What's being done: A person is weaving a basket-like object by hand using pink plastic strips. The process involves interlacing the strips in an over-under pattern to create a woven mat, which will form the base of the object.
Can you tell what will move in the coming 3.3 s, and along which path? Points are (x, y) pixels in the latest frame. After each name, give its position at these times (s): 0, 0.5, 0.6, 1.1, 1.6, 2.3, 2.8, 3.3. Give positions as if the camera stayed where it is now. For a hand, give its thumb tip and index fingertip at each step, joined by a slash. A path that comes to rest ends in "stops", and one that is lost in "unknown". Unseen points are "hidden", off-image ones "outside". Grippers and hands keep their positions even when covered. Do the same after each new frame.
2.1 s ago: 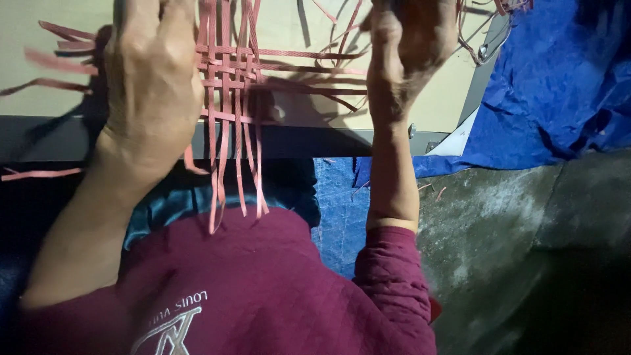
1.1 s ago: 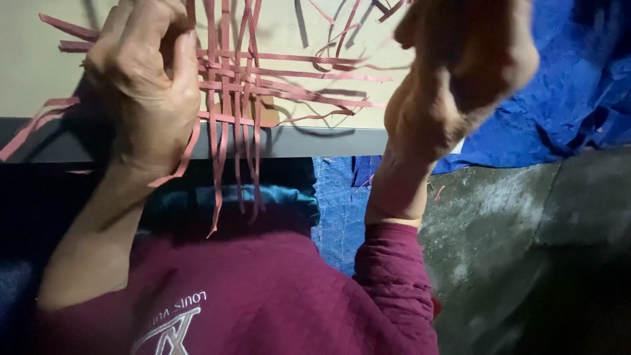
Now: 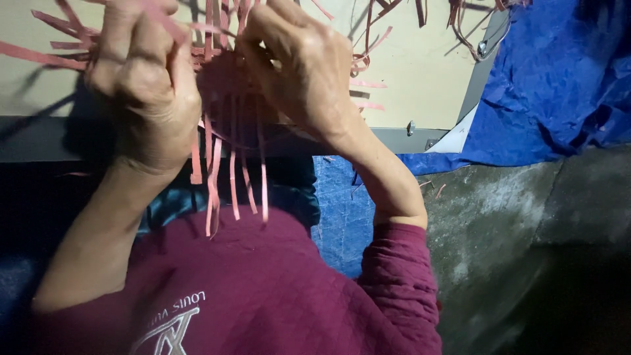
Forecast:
pink woven strip mat: (217, 67) (213, 61) (215, 61) (220, 67) (225, 80) (216, 79) (216, 83) (220, 84)
pink plastic strip: hidden hidden hidden hidden hidden (151, 147) (169, 160) (262, 127)
left hand: (172, 22)/(173, 38) (151, 15)/(159, 13) (159, 17)/(157, 22) (196, 31)/(215, 26) (205, 36)/(200, 37) (183, 27)/(198, 29) (179, 31)/(195, 31) (198, 46)/(197, 48)
right hand: (247, 29)/(247, 28) (247, 38)/(250, 47) (249, 43)/(249, 48) (250, 42)/(248, 52) (339, 115)/(333, 107) (296, 28)/outside (225, 32)/(246, 2) (232, 31)/outside

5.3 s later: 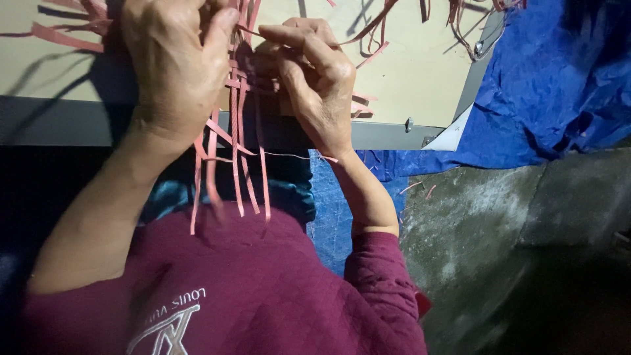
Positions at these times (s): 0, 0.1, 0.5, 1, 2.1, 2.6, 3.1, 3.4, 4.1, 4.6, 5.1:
pink woven strip mat: (237, 73) (237, 73) (243, 75) hidden (250, 76) (250, 74) (250, 67) (250, 66) (235, 49) (225, 52) (225, 52)
pink plastic strip: (258, 34) (258, 33) (267, 30) hidden (285, 63) (269, 43) (246, 4) hidden hidden hidden hidden
left hand: (236, 8)/(222, 11) (230, 8)/(215, 7) (238, 28)/(245, 21) unknown
right hand: (284, 54)/(266, 29) (278, 49)/(265, 27) (285, 45)/(275, 15) (295, 38)/(285, 19) (257, 29)/(271, 36) (264, 21)/(268, 20) (265, 49)/(260, 12) (279, 50)/outside (256, 37)/(264, 0) (257, 39)/(262, 6) (255, 42)/(256, 13)

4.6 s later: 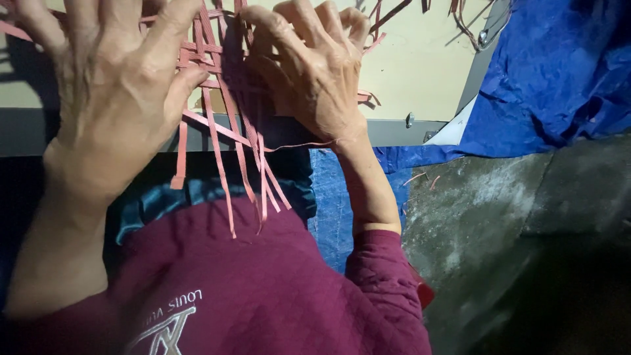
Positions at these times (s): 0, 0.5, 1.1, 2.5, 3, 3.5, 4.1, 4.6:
pink woven strip mat: (211, 57) (212, 56) (210, 56) (206, 68) (225, 73) (230, 77) (237, 77) (238, 74)
left hand: (210, 67)/outside (194, 43)/(189, 13) (198, 49)/(187, 30) (212, 117)/(195, 99) (223, 91)/(196, 81) (217, 88)/(210, 53) (237, 97)/(226, 44) (236, 85)/(237, 46)
right hand: (245, 41)/(247, 7) (243, 44)/(241, 15) (243, 43)/(243, 37) (239, 55)/(215, 13) (264, 58)/(222, 33) unknown

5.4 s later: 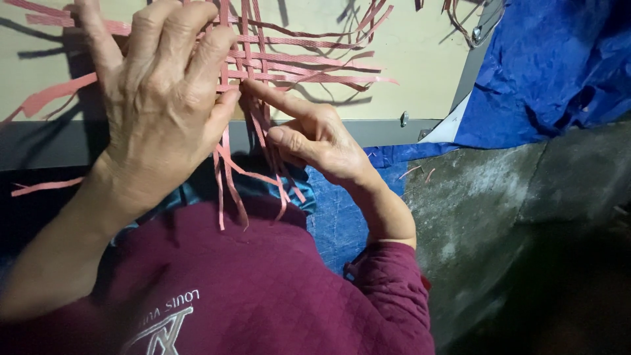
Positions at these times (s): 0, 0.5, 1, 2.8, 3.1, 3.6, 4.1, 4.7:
pink woven strip mat: (235, 59) (237, 62) (232, 57) (237, 65) (227, 68) (229, 70) stops
right hand: (268, 132)/(248, 80) (270, 134)/(246, 81) (293, 118)/(265, 76) (280, 75)/(280, 34) (278, 78)/(261, 30) (286, 85)/(270, 20) (280, 91)/(268, 29) (283, 87)/(271, 36)

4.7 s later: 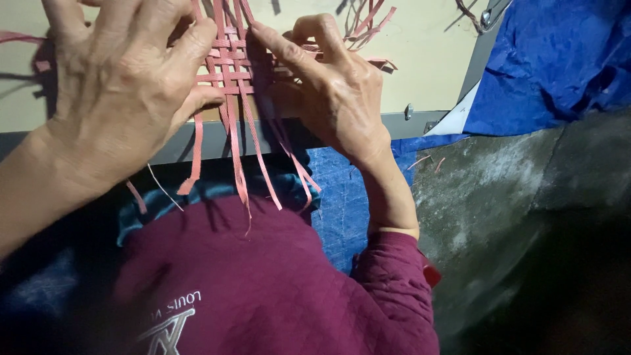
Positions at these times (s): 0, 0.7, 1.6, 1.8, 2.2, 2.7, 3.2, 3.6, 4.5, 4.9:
pink woven strip mat: (223, 63) (229, 61) (226, 60) (228, 61) (223, 62) (218, 64) (218, 68) (215, 65) (208, 59) (205, 58)
left hand: (227, 99)/(194, 31) (222, 79)/(204, 35) (219, 65)/(193, 56) (221, 63)/(198, 60) (212, 97)/(183, 44) (203, 109)/(195, 2) (189, 72)/(168, 34) (212, 106)/(182, 33) unknown
right hand: (278, 77)/(260, 24) (260, 72)/(249, 31) (259, 65)/(254, 34) (258, 64)/(255, 34) (259, 60)/(255, 36) (257, 70)/(252, 36) (258, 74)/(253, 36) (251, 74)/(249, 34) (254, 75)/(247, 31) (250, 68)/(244, 29)

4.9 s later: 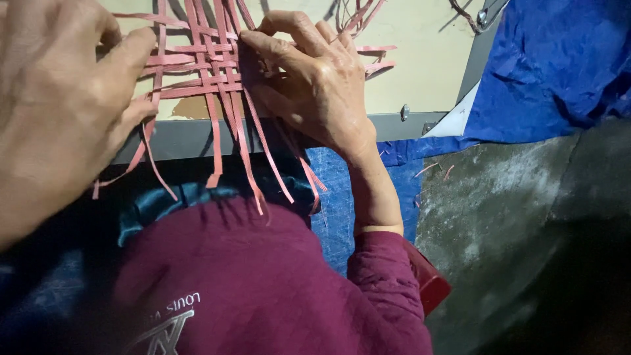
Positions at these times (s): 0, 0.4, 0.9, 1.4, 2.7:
left hand: (148, 92)/(129, 47) (99, 37)/(112, 11) (177, 109)/(154, 40) (166, 92)/(147, 43) (208, 92)/(171, 53)

